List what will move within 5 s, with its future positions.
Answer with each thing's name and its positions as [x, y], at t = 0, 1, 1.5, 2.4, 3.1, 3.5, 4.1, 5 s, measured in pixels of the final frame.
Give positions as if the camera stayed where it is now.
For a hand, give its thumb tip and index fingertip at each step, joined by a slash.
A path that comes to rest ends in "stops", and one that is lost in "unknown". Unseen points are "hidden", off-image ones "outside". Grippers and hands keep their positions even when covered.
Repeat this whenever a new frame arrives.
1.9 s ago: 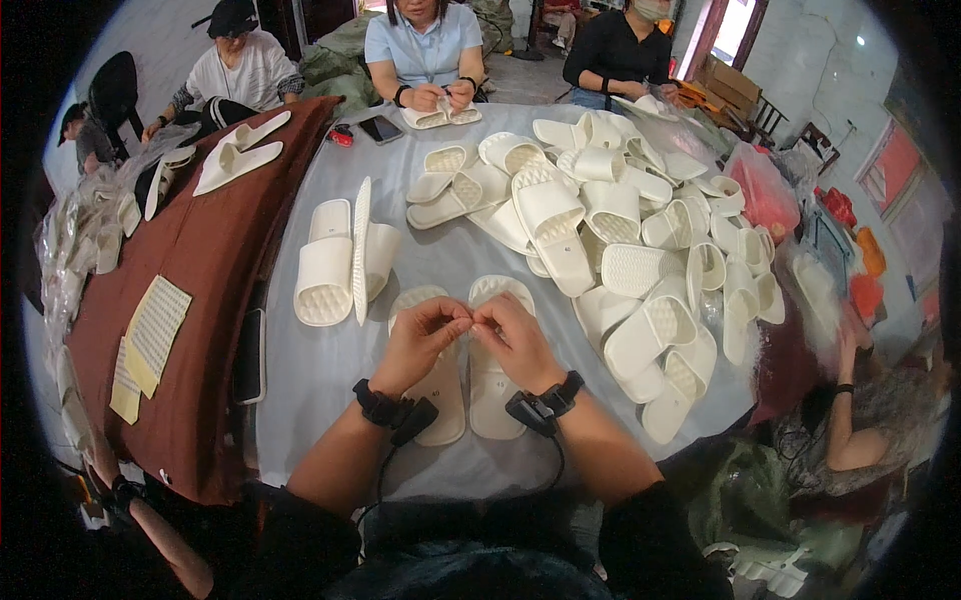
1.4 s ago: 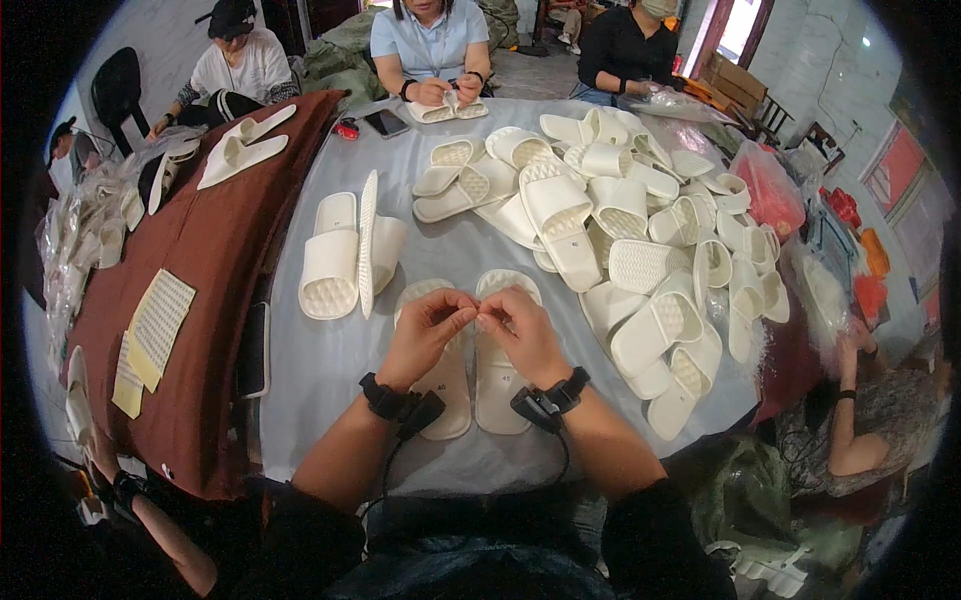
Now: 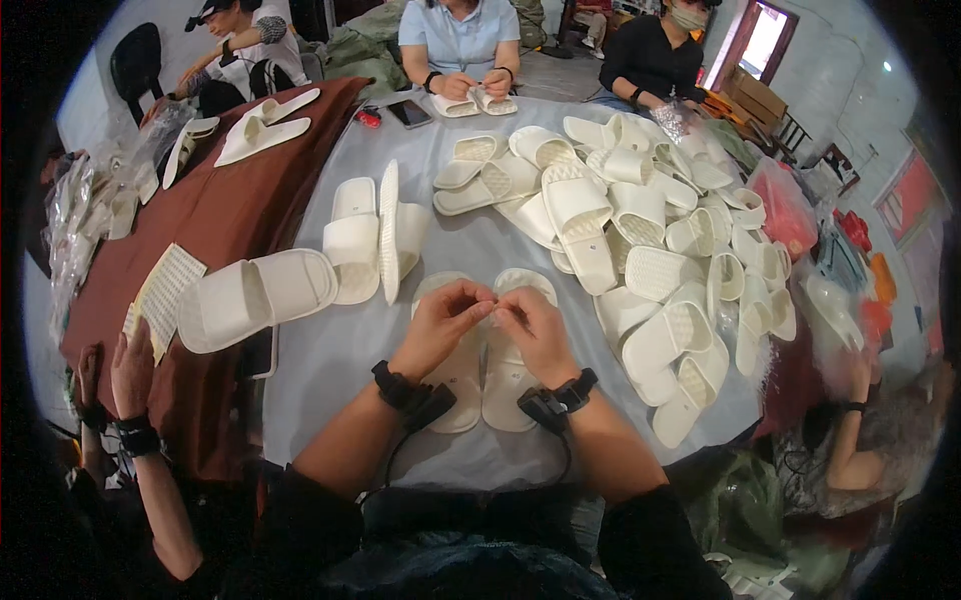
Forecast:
white slide slipper: [240, 303] [240, 303] [268, 352] [350, 344] stops
white slide slipper: [288, 286] [288, 286] [305, 325] [381, 282] stops
left hand: [488, 304]/[491, 302] [505, 300]/[504, 296] [402, 318]/[393, 265] [283, 329]/[273, 323] [270, 360]/[257, 336] [260, 350]/[249, 339] [470, 295]/[471, 277] [475, 311]/[477, 307]
right hand: [498, 315]/[504, 309] [514, 301]/[517, 302] [517, 297]/[521, 299] [509, 295]/[513, 297] [508, 298]/[511, 298] [501, 297]/[506, 296] [502, 301]/[505, 299] [485, 318]/[491, 310]

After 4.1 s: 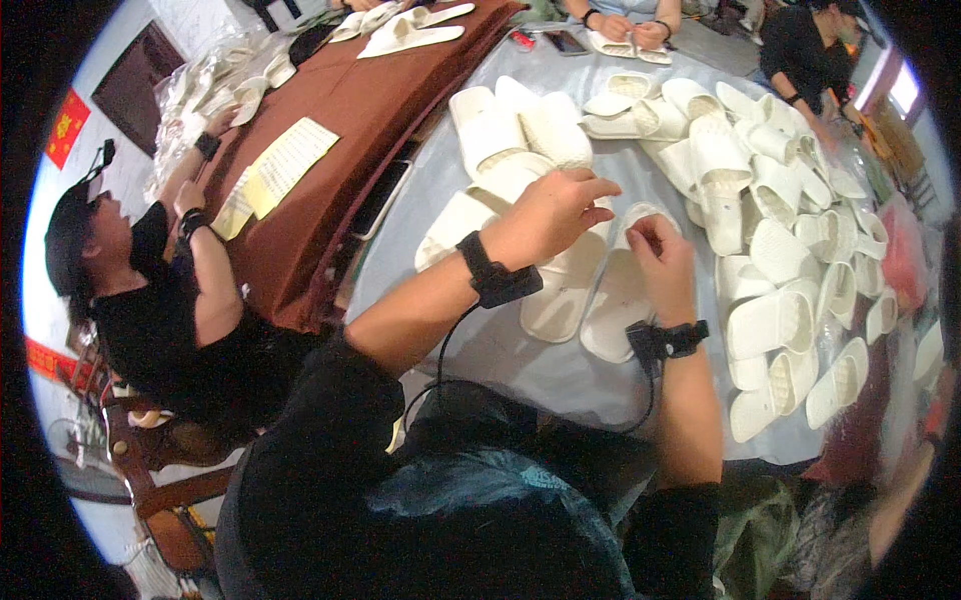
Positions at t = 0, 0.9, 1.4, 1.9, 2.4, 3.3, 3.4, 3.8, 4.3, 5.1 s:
white slide slipper: [566, 273] [566, 273] [566, 273] [566, 273] [566, 273] [605, 280] [626, 270] [845, 281] hidden hidden
white slide slipper: [623, 288] [623, 288] [623, 288] [623, 288] [623, 288] [650, 315] [669, 309] [857, 339] hidden hidden
white slide slipper: [463, 228] [463, 228] [463, 228] [463, 228] [463, 228] [463, 228] [463, 228] [463, 228] [477, 252] [863, 331]
white slide slipper: [514, 180] [514, 180] [514, 180] [514, 180] [514, 180] [514, 180] [514, 180] [514, 180] [530, 204] [625, 304]
left hand: [604, 216]/[609, 200] [604, 235]/[607, 232] [602, 237]/[602, 233] [608, 243]/[604, 242] [609, 234]/[605, 232] [642, 284]/[642, 267] [641, 285]/[643, 265] [587, 220]/[589, 195] [505, 264]/[497, 222] [603, 319]/[633, 317]
right hand: [632, 234]/[635, 234] [612, 245]/[620, 239] [612, 245]/[620, 244] [612, 250]/[621, 251] [616, 246]/[623, 242] [640, 255]/[629, 215] [672, 250]/[658, 205] [886, 277]/[895, 231] [629, 245]/[637, 207] [919, 389]/[918, 375]

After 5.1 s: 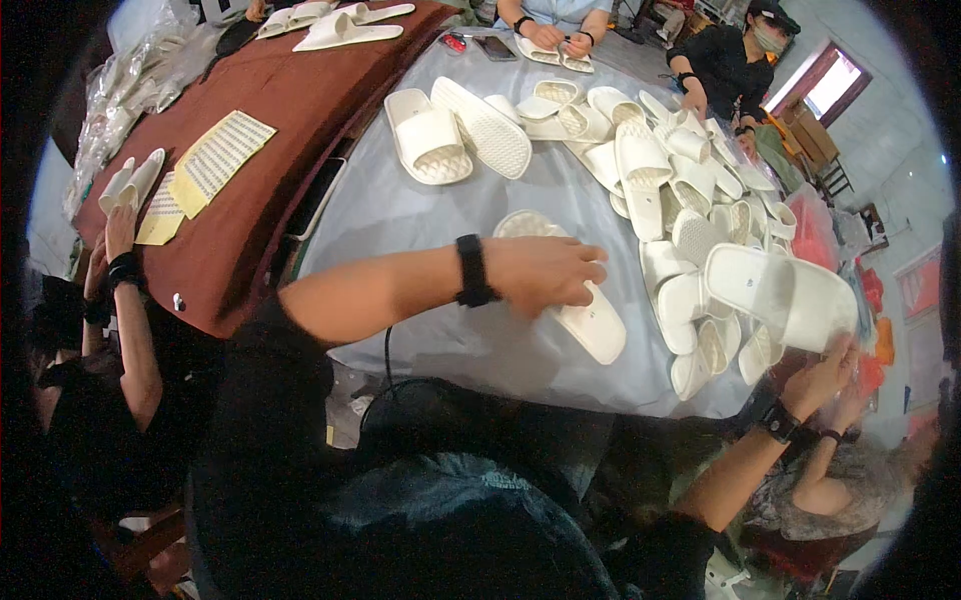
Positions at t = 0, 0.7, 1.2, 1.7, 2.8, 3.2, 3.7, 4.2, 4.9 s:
white slide slipper: [781, 295] [590, 288] [575, 289] [560, 281] stops
white slide slipper: [565, 288] [479, 259] [481, 268] [485, 285] [494, 279] stops
thin clear plastic tie: hidden hidden hidden hidden hidden hidden [581, 426] [561, 389] hidden
left hand: [546, 304]/[574, 299] [458, 305]/[479, 253] [502, 250]/[519, 207] [528, 256]/[550, 216] [531, 260]/[559, 219] [606, 451]/[655, 429] [536, 415]/[533, 405] [542, 403]/[536, 423] [534, 341]/[520, 365]
right hand: [843, 335]/[840, 325] [605, 231]/[605, 197] [596, 322]/[614, 271] [585, 381]/[595, 357] [716, 400]/[718, 404] [625, 480]/[626, 484] [628, 450]/[637, 448] [590, 335]/[596, 331] [562, 307]/[562, 293]

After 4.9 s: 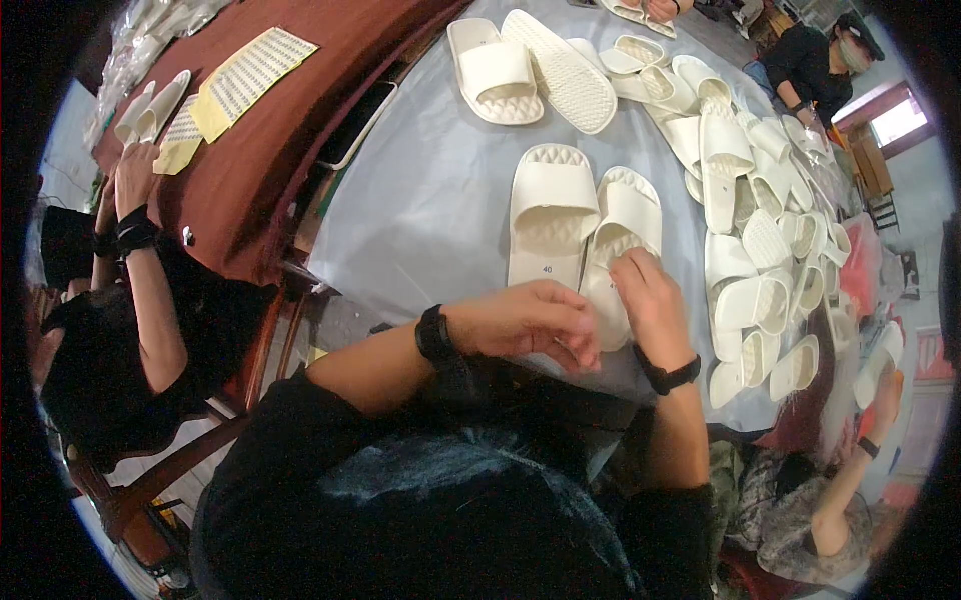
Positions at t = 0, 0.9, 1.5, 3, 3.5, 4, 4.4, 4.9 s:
thin clear plastic tie: hidden [569, 314] [577, 318] hidden hidden hidden [627, 152] [629, 172]
left hand: [590, 324]/[569, 347] [565, 281]/[546, 298] [564, 283]/[546, 300] [545, 149]/[541, 142] [619, 157]/[614, 154] [634, 169]/[623, 167] [628, 157]/[624, 157] [613, 146]/[620, 141]
right hand: [619, 284]/[622, 269] [590, 322]/[590, 302] [596, 314]/[597, 305] [615, 264]/[611, 247] [613, 264]/[608, 250] [621, 259]/[618, 247] [637, 158]/[633, 146] [651, 168]/[648, 172]

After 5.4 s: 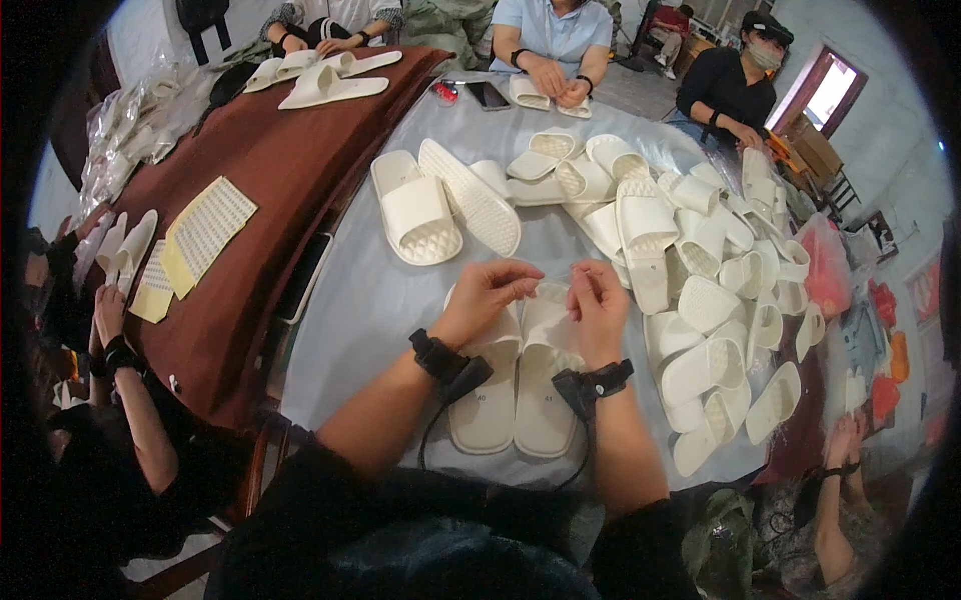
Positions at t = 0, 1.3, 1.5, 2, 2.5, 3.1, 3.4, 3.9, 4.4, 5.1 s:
left hand: [535, 283]/[538, 277] [534, 285]/[535, 284] [535, 285]/[536, 284] [539, 293]/[540, 290] stops
right hand: [577, 273]/[574, 270] [567, 287]/[572, 280] [565, 287]/[572, 282] [559, 287]/[564, 282] [554, 298]/[562, 294] [549, 299]/[558, 296] [549, 300]/[558, 296] [553, 298]/[560, 293] [553, 292]/[556, 288] [548, 298]/[551, 295]

